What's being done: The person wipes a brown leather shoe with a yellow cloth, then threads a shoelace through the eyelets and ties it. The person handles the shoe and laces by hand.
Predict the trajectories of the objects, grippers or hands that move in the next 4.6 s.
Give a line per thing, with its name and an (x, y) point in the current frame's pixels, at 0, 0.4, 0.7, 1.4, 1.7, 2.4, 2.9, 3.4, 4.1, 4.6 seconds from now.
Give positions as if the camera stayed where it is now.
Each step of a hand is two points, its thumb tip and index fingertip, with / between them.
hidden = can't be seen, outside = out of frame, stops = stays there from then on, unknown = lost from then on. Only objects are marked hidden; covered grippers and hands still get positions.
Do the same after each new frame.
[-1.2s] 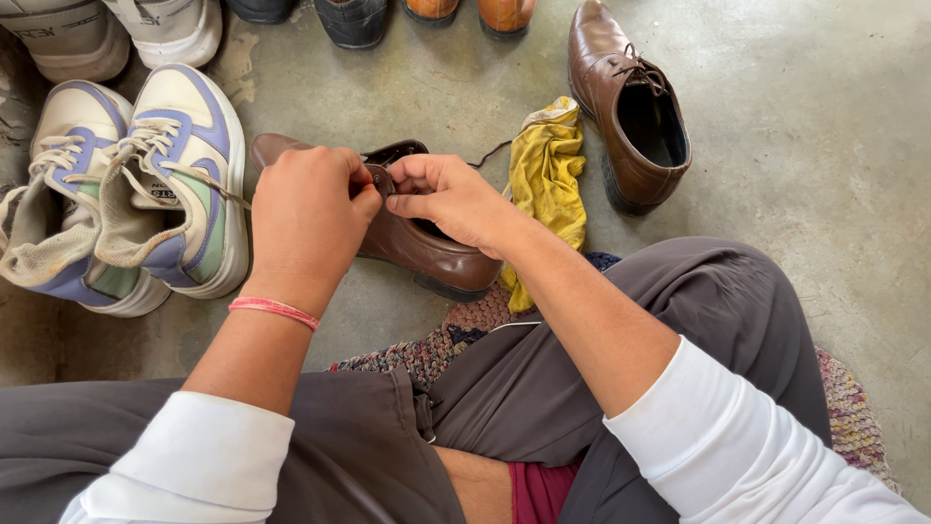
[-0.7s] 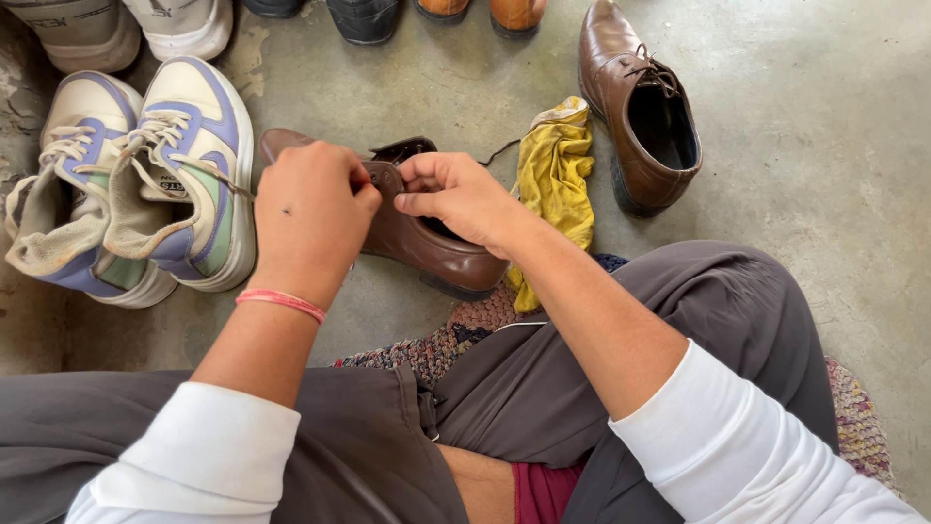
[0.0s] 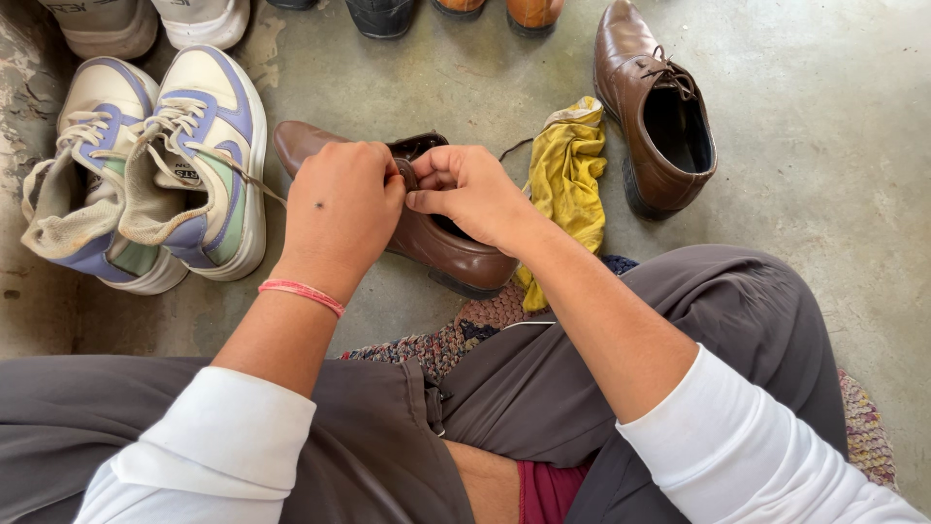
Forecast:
dark brown shoelace: (403, 172) (401, 169) (399, 171) (397, 170) (398, 169) (400, 170) (396, 171) (411, 168) (412, 169) (421, 153)
left hand: (392, 173)/(386, 180) (388, 176)/(386, 176) (385, 176)/(382, 178) (383, 179)/(387, 170) (389, 176)/(382, 167) (384, 179)/(380, 177) (385, 174)/(381, 174) (386, 171)/(394, 159) (388, 181)/(396, 170) (388, 191)/(394, 177)
right hand: (411, 203)/(402, 186) (411, 200)/(403, 173) (411, 201)/(402, 172) (417, 192)/(405, 165) (417, 190)/(403, 168) (412, 197)/(401, 170) (415, 196)/(406, 170) (416, 193)/(405, 167) (419, 183)/(408, 182) (404, 196)/(393, 194)

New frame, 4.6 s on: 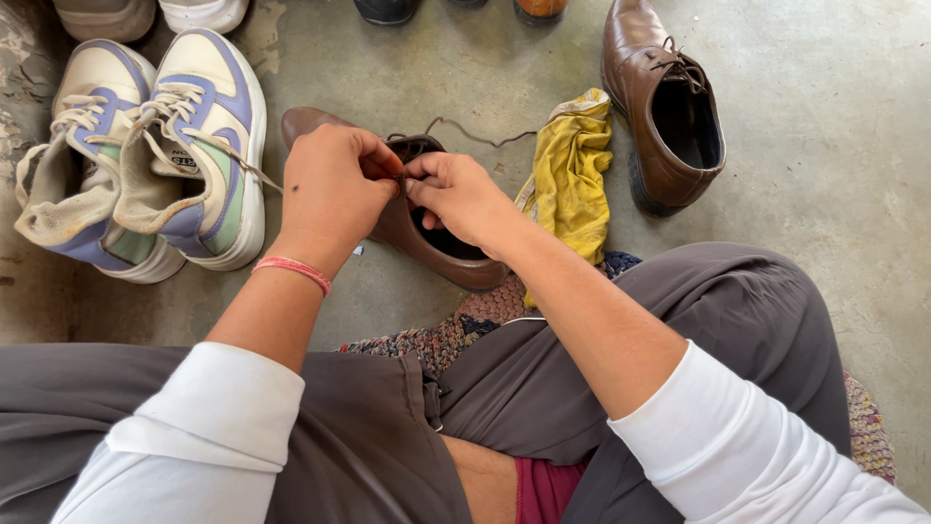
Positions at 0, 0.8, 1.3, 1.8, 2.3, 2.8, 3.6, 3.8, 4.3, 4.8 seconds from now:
brown leather shoe: (406, 207) (401, 201) (381, 202) (383, 200) (396, 189) stops
dark brown shoelace: (422, 146) (415, 137) (403, 164) (404, 161) (404, 153) (396, 148) (428, 156) (438, 148) (436, 150) (428, 153)
left hand: (388, 184)/(395, 169) (377, 190)/(391, 175) (331, 106)/(352, 162) (272, 92)/(314, 143) (244, 109)/(292, 148) (317, 75)/(362, 139) (416, 145)/(395, 184) (421, 148)/(398, 187) (417, 158)/(407, 166) (420, 147)/(406, 177)
right hand: (405, 189)/(394, 187) (484, 70)/(478, 76) (434, 172)/(429, 121) (434, 148)/(432, 172) (466, 130)/(466, 162) (421, 114)/(415, 143) (534, 24)/(494, 34) (569, 22)/(543, 22) (472, 120)/(469, 95) (446, 145)/(439, 137)

